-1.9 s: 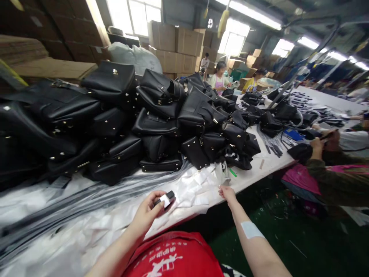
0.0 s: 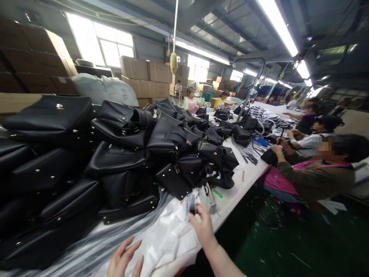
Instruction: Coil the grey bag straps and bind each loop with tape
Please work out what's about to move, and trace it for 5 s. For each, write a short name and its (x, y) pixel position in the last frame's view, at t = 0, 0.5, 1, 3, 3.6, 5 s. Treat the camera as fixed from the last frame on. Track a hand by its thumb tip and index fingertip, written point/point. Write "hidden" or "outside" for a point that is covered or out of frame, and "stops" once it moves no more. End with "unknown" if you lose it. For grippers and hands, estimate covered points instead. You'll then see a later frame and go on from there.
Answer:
right hand: (189, 215)/(191, 213) (210, 174)/(210, 174) (205, 204)/(205, 201) (254, 231)/(253, 241) outside outside

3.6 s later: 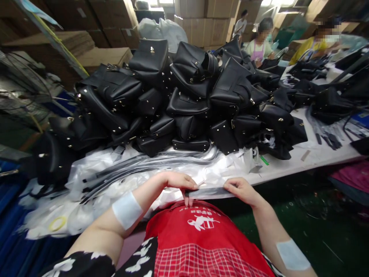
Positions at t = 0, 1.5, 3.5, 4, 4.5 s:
grey bag strap: (209, 192) (199, 166) (200, 170) (203, 166) (205, 162)
left hand: (201, 190)/(192, 199) (179, 135)/(187, 134) (198, 154)/(204, 166) unknown
right hand: (222, 186)/(225, 194) (201, 185)/(201, 198) (191, 189)/(187, 192) (211, 175)/(212, 170) (224, 171)/(216, 180)

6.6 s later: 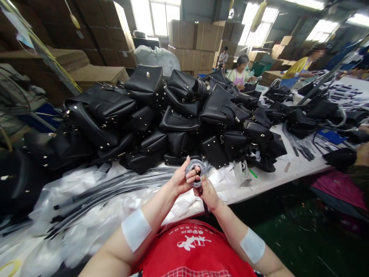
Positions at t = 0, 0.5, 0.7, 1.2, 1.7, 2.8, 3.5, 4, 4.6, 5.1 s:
grey bag strap: (195, 172) (195, 195) (194, 181) (191, 200) (186, 210) (229, 204) (229, 209) (232, 207) stops
left hand: (189, 157)/(200, 170) (201, 180)/(201, 174) (200, 174)/(201, 171) (195, 184)/(199, 187) (195, 196)/(195, 203) (230, 189)/(228, 194) (228, 193)/(225, 198) (232, 193)/(229, 197) stops
right hand: (203, 176)/(192, 184) (198, 193)/(199, 192) (196, 188)/(197, 183) (193, 198)/(193, 198) (191, 206)/(187, 211) (234, 188)/(235, 189) (240, 186)/(239, 185) (238, 192)/(238, 191) stops

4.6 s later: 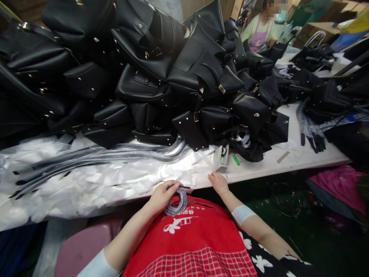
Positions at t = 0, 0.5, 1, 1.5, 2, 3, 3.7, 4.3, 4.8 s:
brown cardboard strip: hidden hidden hidden hidden hidden (200, 177) (204, 178) (198, 193) (192, 189)
right hand: (210, 178)/(209, 177) (209, 178)/(210, 179) (206, 178)/(208, 175) (210, 177)/(210, 176) (209, 179)/(210, 176) (212, 178)/(213, 179) (212, 180)/(210, 183) (222, 172)/(205, 174) (212, 171)/(200, 177)

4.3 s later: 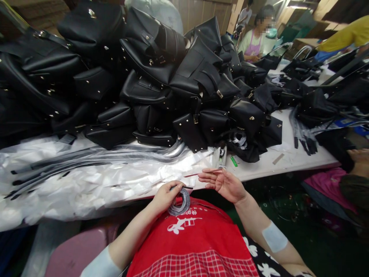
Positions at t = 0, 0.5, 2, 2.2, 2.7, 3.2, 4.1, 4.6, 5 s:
brown cardboard strip: (202, 173) (200, 171) hidden (209, 167) stops
white paper strip: hidden hidden hidden hidden (214, 158) (193, 184) (186, 184) (183, 184) (186, 182)
left hand: (183, 184)/(184, 188) (182, 185)/(184, 188) (181, 181)/(182, 185) (181, 181)/(183, 185) (180, 181)/(182, 185) (178, 177)/(183, 182) (179, 179)/(185, 183) (183, 184)/(185, 187) (184, 185)/(188, 187)
right hand: (221, 168)/(204, 171) (211, 167)/(200, 173) unknown

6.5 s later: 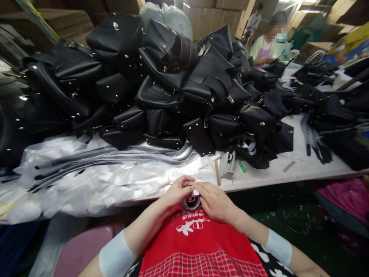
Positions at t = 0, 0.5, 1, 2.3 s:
grey bag strap: (191, 201) (195, 193) (197, 193) (190, 183)
white paper strip: (195, 191) (193, 189) (196, 189) (191, 182)
right hand: (202, 198)/(192, 185) (234, 169)/(232, 170) (231, 176)/(231, 180) (190, 184)/(188, 187)

